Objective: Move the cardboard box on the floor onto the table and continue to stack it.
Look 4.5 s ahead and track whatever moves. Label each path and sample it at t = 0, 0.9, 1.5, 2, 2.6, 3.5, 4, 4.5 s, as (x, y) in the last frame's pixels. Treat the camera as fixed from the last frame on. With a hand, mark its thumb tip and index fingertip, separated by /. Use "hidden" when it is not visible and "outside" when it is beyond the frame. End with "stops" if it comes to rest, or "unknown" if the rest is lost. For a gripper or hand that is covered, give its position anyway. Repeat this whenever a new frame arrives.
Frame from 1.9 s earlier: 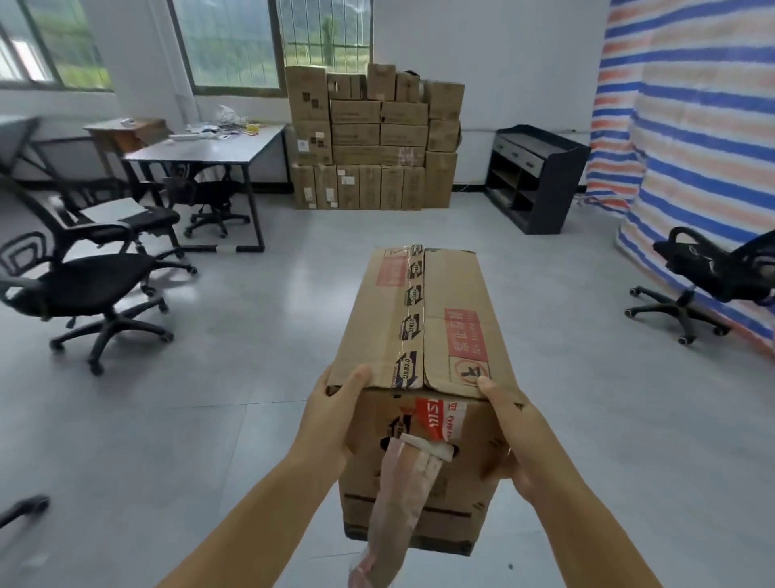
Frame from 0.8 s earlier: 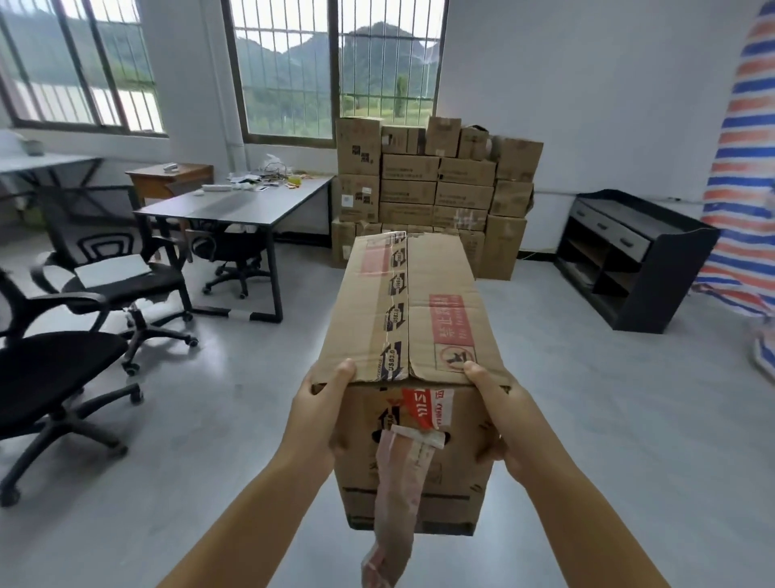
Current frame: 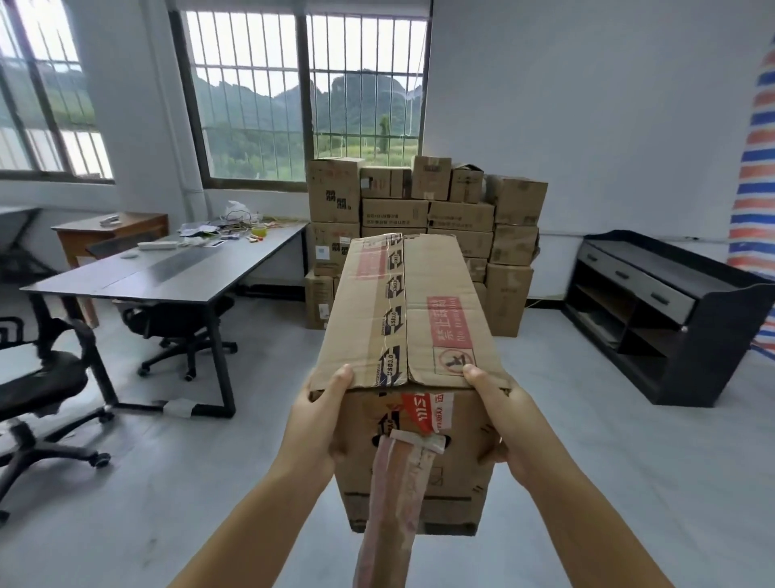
cardboard box with dangling tape: (409, 370) (384, 191) (396, 154) (397, 137) (397, 123) (399, 137) stops
left hand: (349, 367)/(349, 365) (364, 202)/(360, 202) (380, 163)/(370, 164) (385, 144)/(377, 144) (386, 127)/(383, 126) (389, 153)/(384, 149) (391, 155)/(388, 150) (388, 164)/(389, 159)
right hand: (467, 363)/(466, 362) (412, 203)/(417, 204) (412, 158)/(419, 156) (411, 139)/(413, 137) (408, 126)/(410, 124) (404, 155)/(406, 146) (406, 155)/(408, 149) (411, 172)/(413, 165)

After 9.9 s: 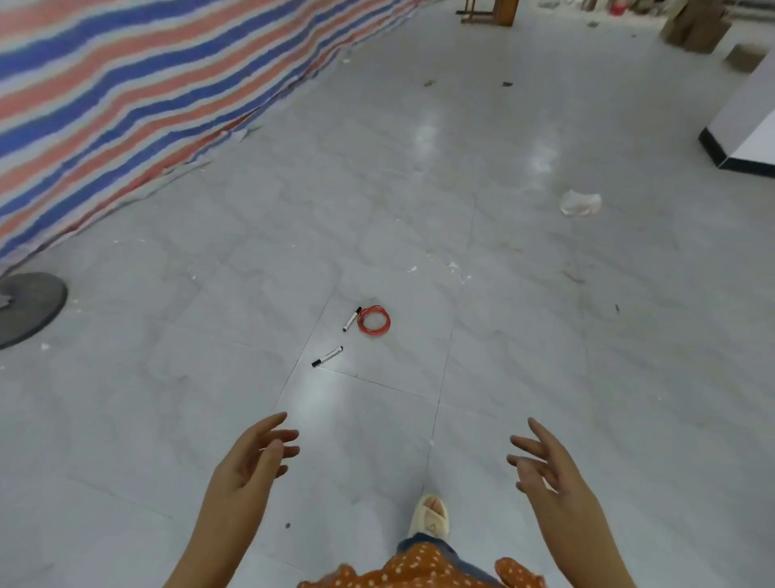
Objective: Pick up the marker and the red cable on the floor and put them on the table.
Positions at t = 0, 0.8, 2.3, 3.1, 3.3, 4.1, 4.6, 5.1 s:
pair of white markers with black caps: (339, 339) (339, 339) (351, 317) (356, 324) (354, 311) (300, 212) (426, 309) (601, 468)
coiled red cable: (374, 320) (374, 320) (387, 306) (401, 298) (401, 286) (368, 162) (415, 194) (463, 297)
left hand: (275, 443)/(292, 418) (322, 245)/(320, 227) (346, 317)/(344, 318) (359, 321)/(357, 325) (357, 306)/(357, 310) (310, 199)/(312, 204) (432, 285)/(442, 288) (610, 435)/(618, 434)
right hand: (516, 462)/(520, 423) (425, 199)/(427, 200) (390, 319)/(390, 314) (404, 302)/(406, 302) (401, 288)/(405, 292) (369, 157)/(367, 166) (419, 188)/(420, 193) (474, 291)/(482, 297)

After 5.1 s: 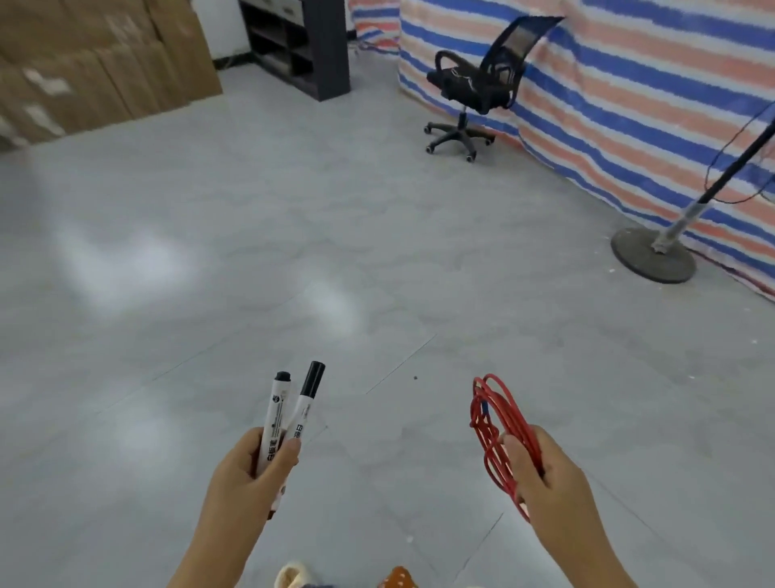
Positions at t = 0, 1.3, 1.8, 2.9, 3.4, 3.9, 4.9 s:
pair of white markers with black caps: (285, 436) (55, 232) outside outside outside outside outside
coiled red cable: (506, 444) (194, 167) (106, 111) (56, 41) outside outside outside
left hand: (295, 442)/(288, 465) (64, 228)/(70, 242) outside outside outside outside outside
right hand: (504, 439)/(493, 446) (192, 159)/(190, 167) (102, 102)/(107, 113) (54, 38)/(52, 41) outside outside outside

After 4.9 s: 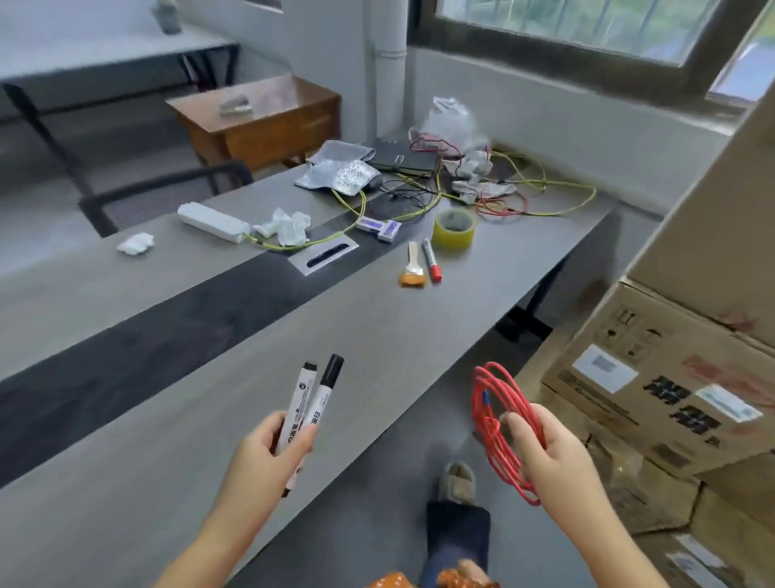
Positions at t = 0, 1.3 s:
pair of white markers with black caps: (305, 419) (446, 260)
coiled red cable: (507, 430) (495, 251)
left hand: (312, 426)/(311, 444) (454, 274)/(425, 256)
right hand: (507, 419)/(497, 430) (478, 271)/(470, 256)

